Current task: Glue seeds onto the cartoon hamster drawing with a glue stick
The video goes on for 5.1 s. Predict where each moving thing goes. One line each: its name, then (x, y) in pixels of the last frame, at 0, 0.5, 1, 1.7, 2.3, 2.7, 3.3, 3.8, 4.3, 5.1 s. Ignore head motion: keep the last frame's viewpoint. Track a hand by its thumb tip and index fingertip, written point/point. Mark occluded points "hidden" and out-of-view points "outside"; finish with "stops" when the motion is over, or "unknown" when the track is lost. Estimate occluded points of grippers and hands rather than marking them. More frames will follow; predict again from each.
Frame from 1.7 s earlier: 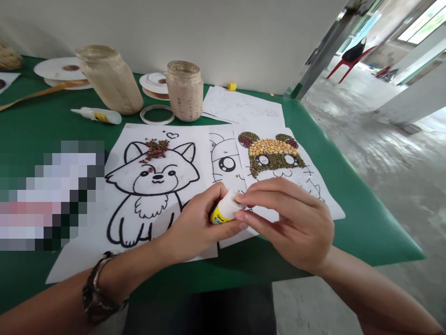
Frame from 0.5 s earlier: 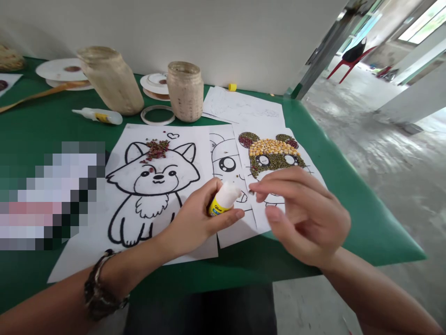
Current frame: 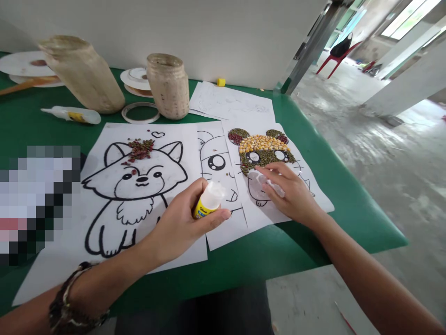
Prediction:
white and yellow glue stick: (208, 200) (209, 204) (211, 204) (216, 211) (198, 221) (194, 215) (197, 201) (209, 204) stops
small green seed: hidden hidden hidden hidden hidden hidden hidden (224, 186) (216, 194) (217, 190)
left hand: (231, 207)/(212, 208) (231, 209)/(210, 210) (231, 211)/(212, 212) (235, 221)/(212, 216) (225, 236)/(196, 227) (221, 227)/(193, 222) (220, 213)/(204, 213) (230, 216)/(221, 216) (231, 216)/(220, 218) (230, 212)/(216, 214)
right hand: (265, 184)/(255, 170) (256, 188)/(251, 172) (252, 190)/(248, 173) (270, 174)/(266, 176) (154, 132)/(172, 143) (150, 138)/(145, 139) (182, 135)/(183, 137) (232, 188)/(226, 193) (231, 196)/(214, 197) (221, 201)/(213, 192)

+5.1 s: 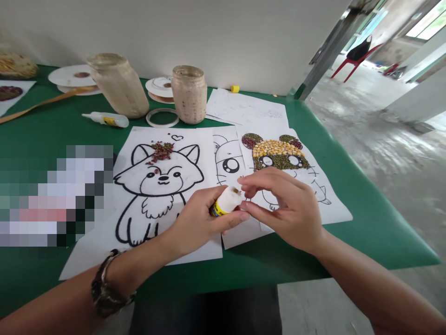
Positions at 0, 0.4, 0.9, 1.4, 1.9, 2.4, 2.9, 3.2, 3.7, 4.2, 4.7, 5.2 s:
small green seed: (236, 191) (234, 191) (234, 194) (234, 197) (238, 200) (239, 201) (256, 188) (274, 169) (266, 173) (266, 175) hidden hidden
left hand: (248, 212)/(234, 213) (249, 215)/(235, 213) (247, 215)/(230, 217) (245, 213)/(229, 215) (247, 213)/(231, 213) (245, 211)/(229, 214) (248, 211)/(231, 215) (250, 213)/(232, 218) stops
right hand: (241, 201)/(235, 192) (238, 207)/(227, 196) (238, 207)/(229, 200) (238, 208)/(232, 201) (244, 205)/(240, 199) (243, 202)/(235, 199) (260, 187)/(254, 189) (278, 170)/(274, 171) (270, 173)/(267, 176) (269, 174)/(268, 178) (269, 175)/(266, 178) (274, 171)/(270, 174)

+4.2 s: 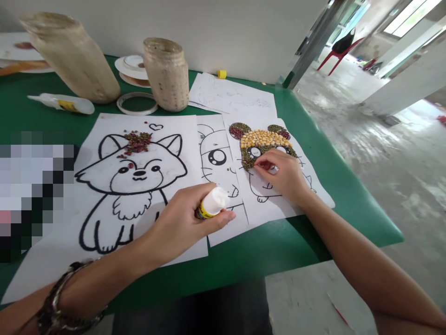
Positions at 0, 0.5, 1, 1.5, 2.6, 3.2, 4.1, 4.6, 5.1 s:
white and yellow glue stick: (212, 204) (213, 204) (212, 202) (212, 217) (209, 226) (210, 225) (203, 211) (204, 210) (201, 205)
left hand: (234, 211)/(214, 219) (234, 210)/(215, 218) (234, 209)/(215, 217) (238, 230)/(210, 230) (234, 242)/(200, 239) (234, 240)/(204, 240) (232, 231)/(213, 229) (232, 230)/(212, 229) (225, 219)/(209, 220)
right hand: (257, 165)/(256, 169) (257, 167)/(254, 169) (261, 162)/(258, 165) (211, 150)/(218, 161) (137, 128)/(135, 131) (131, 131)/(126, 135) (205, 187)/(191, 194) (218, 196)/(187, 205) (215, 208)/(194, 200)

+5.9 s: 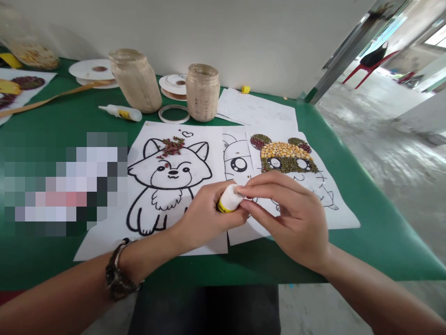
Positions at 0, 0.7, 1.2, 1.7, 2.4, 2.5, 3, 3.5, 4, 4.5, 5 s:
small green seed: (237, 193) (239, 192) (246, 192) (247, 199) (294, 172) (289, 172) (276, 174) hidden hidden hidden hidden
left hand: (244, 210)/(234, 210) (242, 206)/(231, 207) (251, 207)/(239, 208) (250, 213)/(240, 210) (254, 214)/(240, 215) (254, 212)/(240, 215) (252, 214)/(239, 215) stops
right hand: (244, 200)/(234, 195) (244, 199)/(240, 198) (263, 196)/(260, 195) (254, 202)/(247, 202) (297, 175)/(293, 174) (292, 174)/(287, 174) (279, 175)/(276, 177) (278, 175)/(275, 179) (295, 169)/(293, 176) (266, 159)/(278, 163) (191, 128)/(198, 142)

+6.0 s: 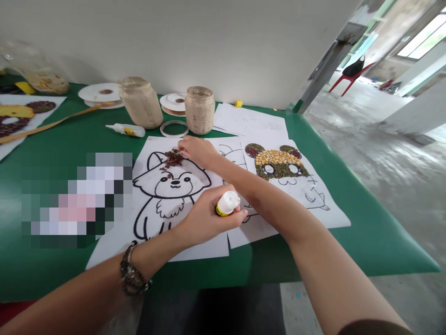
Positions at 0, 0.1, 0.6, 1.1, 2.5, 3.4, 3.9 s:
white and yellow glue stick: (227, 204) (228, 204) (227, 207) (232, 215) (225, 208) stops
small green seed: hidden hidden hidden (237, 203) (232, 204) (240, 202) (281, 170)
left hand: (245, 213)/(233, 213) (245, 213)/(234, 213) (250, 220)/(238, 207) (254, 229)/(245, 219) (238, 224)/(233, 215) (246, 224)/(236, 215) (248, 227)/(234, 220)
right hand: (181, 150)/(180, 154) (182, 151)/(181, 155) (206, 152)/(204, 153) (243, 204)/(233, 206) (241, 210)/(234, 208) (243, 203)/(237, 204) (280, 174)/(276, 173)

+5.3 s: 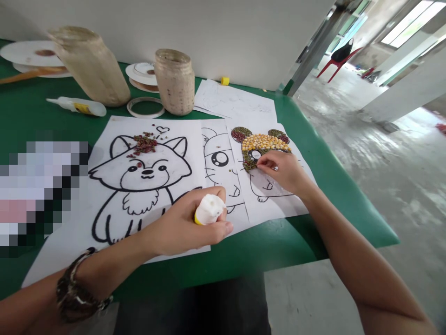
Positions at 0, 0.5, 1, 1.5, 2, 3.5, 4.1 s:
right hand: (259, 167)/(258, 169) (259, 167)/(259, 169) (261, 164)/(259, 169) (269, 156)/(274, 172) (268, 157)/(279, 165) (279, 153)/(278, 172) (193, 147)/(184, 152)

